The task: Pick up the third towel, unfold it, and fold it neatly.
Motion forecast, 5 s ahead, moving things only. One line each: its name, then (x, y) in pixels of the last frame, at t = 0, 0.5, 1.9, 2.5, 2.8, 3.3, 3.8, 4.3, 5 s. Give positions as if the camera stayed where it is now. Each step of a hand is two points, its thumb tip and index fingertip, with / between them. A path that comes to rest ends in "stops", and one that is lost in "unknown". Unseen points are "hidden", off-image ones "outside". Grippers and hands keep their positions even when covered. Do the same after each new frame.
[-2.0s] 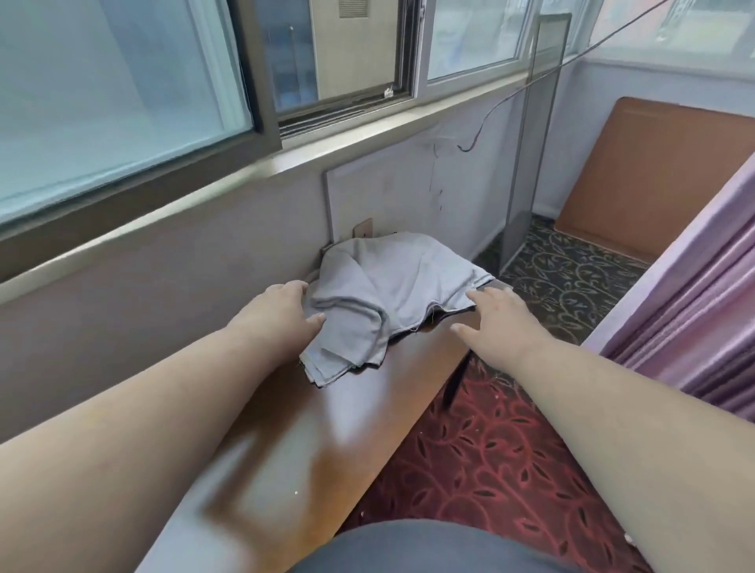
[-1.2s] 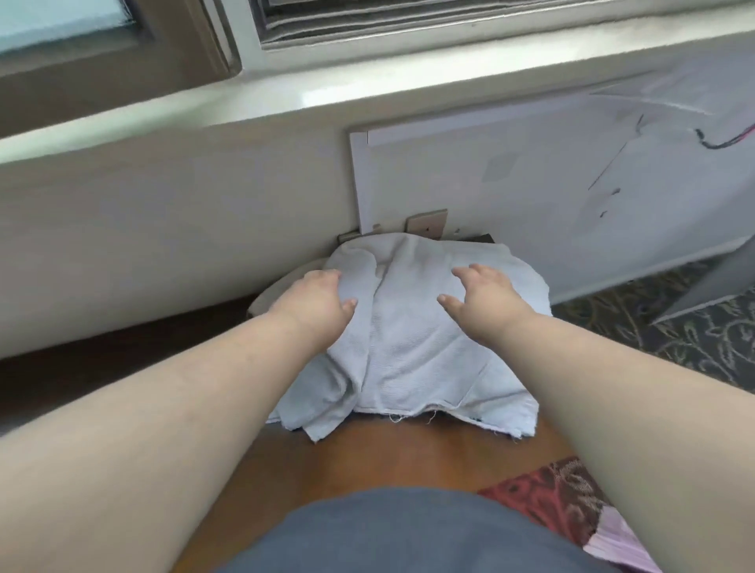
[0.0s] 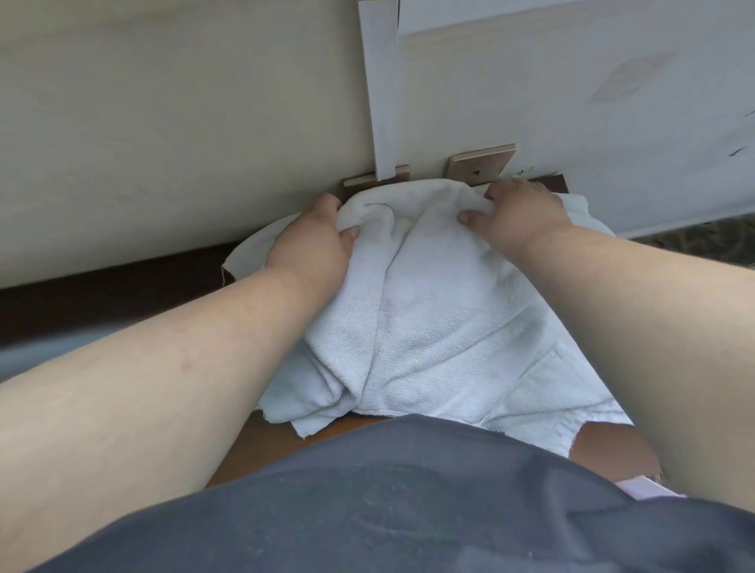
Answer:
white frayed towel: (419, 301) (416, 310) outside outside outside outside outside outside outside
left hand: (353, 222)/(334, 211) (320, 239)/(314, 228) outside outside outside outside (1, 438)/(26, 395) (57, 472)/(62, 435) (22, 524)/(51, 515)
right hand: (460, 211)/(486, 204) (463, 213)/(481, 216) outside outside outside outside/(54, 447) (63, 459)/(102, 444) (90, 518)/(128, 514) (103, 523)/(136, 509)

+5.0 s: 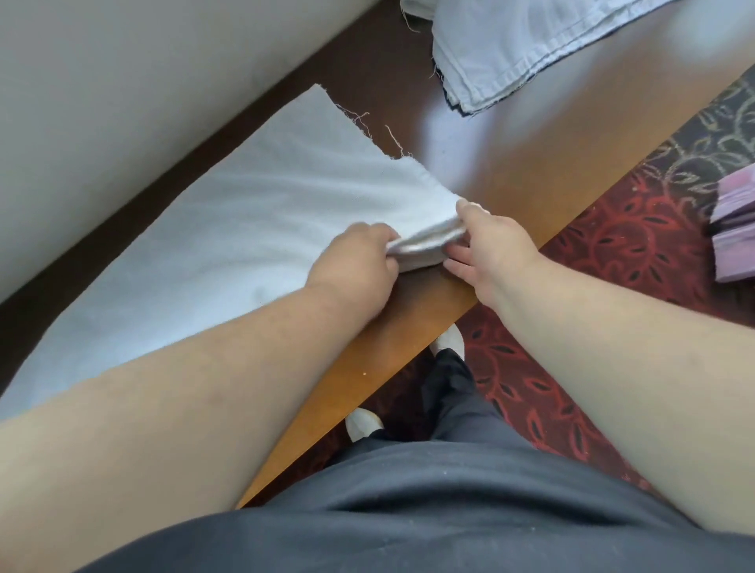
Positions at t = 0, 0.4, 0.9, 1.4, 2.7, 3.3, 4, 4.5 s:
white frayed towel: (224, 266) (231, 259) (257, 235) (238, 262) (154, 370) (84, 409) (125, 391) (79, 470)
left hand: (381, 254)/(395, 246) (369, 239)/(378, 230) (438, 213)/(421, 227) (403, 279)/(419, 233) (80, 418)/(92, 424) (41, 440)/(47, 438) (28, 485)/(90, 479) outside/(54, 534)
right hand: (459, 202)/(461, 215) (469, 222)/(438, 238) (454, 237)/(448, 230) (447, 223)/(451, 227) (147, 489)/(152, 417) outside outside outside

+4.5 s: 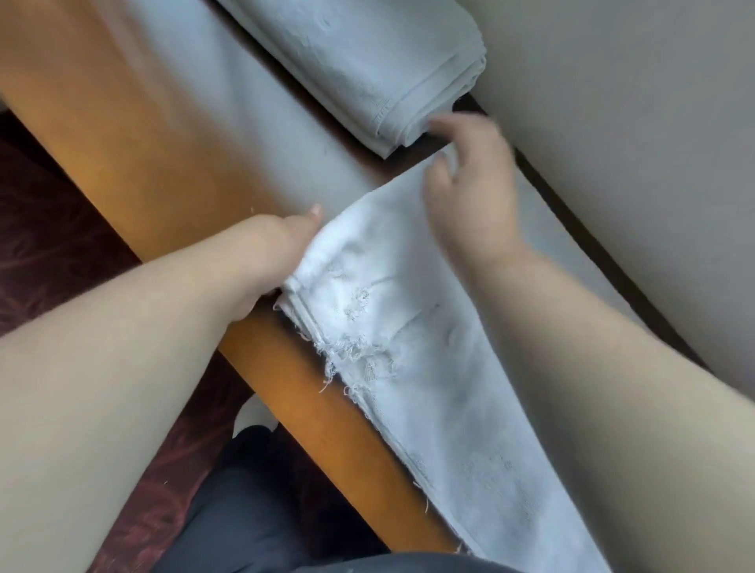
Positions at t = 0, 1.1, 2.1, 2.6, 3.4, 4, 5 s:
white frayed towel: (472, 390) (495, 353) (564, 444) (590, 450) (590, 450) outside (638, 500)
left hand: (322, 201)/(293, 234) (291, 225)/(285, 212) (387, 341)/(403, 285) (410, 289)/(427, 229) (557, 508)/(591, 482) (743, 496)/(729, 463) outside
right hand: (447, 163)/(428, 121) (316, 265)/(331, 221) (393, 435)/(415, 357) (473, 422)/(521, 378) (547, 563)/(593, 542) outside outside

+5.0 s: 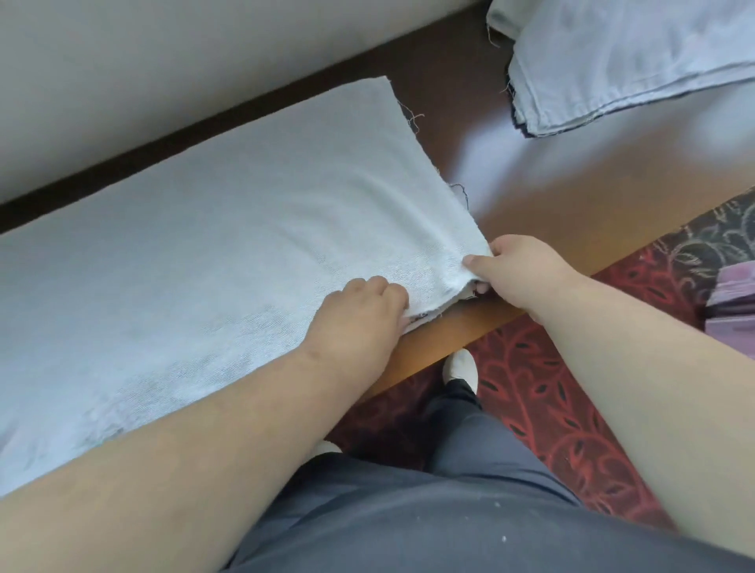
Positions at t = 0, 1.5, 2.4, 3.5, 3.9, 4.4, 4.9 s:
white frayed towel: (218, 266) (267, 270) (149, 325) (239, 304) (262, 286) (222, 292) (238, 275)
left hand: (404, 316)/(398, 304) (387, 286)/(380, 261) (49, 466)/(49, 470) (171, 454)/(147, 403) (108, 455)/(54, 451) (19, 453)/(42, 454) (225, 435)/(214, 411)
right hand: (469, 257)/(477, 272) (446, 210)/(452, 138) (74, 420)/(34, 442) (51, 297)/(81, 292) (140, 265)/(132, 192) (154, 423)/(183, 434) (106, 410)/(146, 400)

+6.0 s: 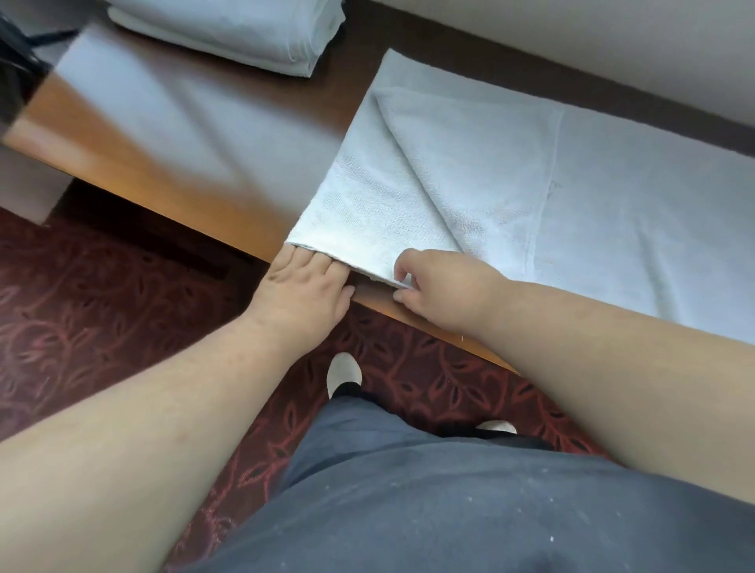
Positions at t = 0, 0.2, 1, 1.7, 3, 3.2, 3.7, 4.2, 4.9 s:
white frayed towel: (554, 213) (550, 215) (534, 238) (512, 179) (569, 227) (569, 227) (569, 227) (569, 227) (628, 216)
left hand: (344, 290)/(331, 274) (328, 304)/(330, 280) (371, 132)/(376, 100) (381, 85)/(389, 60) (378, 207)/(394, 176) (374, 200)/(384, 159) (468, 281)/(491, 244) (724, 319)/outside (731, 343)/(749, 292)
right hand: (394, 289)/(399, 275) (388, 294)/(394, 277) (497, 119)/(507, 127) (314, 227)/(311, 215) (427, 320)/(443, 255) (432, 339)/(427, 280) (631, 347)/(675, 311) outside outside

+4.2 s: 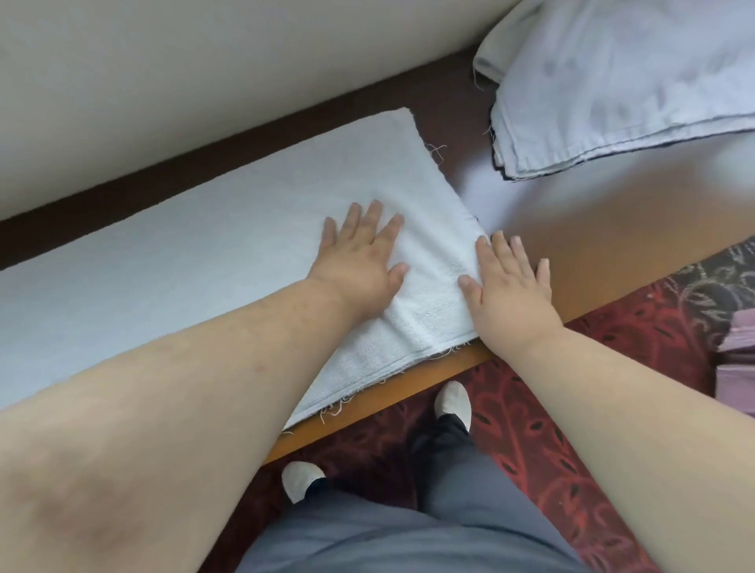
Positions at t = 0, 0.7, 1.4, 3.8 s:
white frayed towel: (242, 272) (267, 255) (335, 284) (171, 327)
left hand: (400, 260)/(393, 211) (413, 276)/(401, 224) (384, 130)/(373, 93) outside
right hand: (467, 275)/(483, 239) (498, 260)/(516, 259) (491, 263)/(511, 235) outside

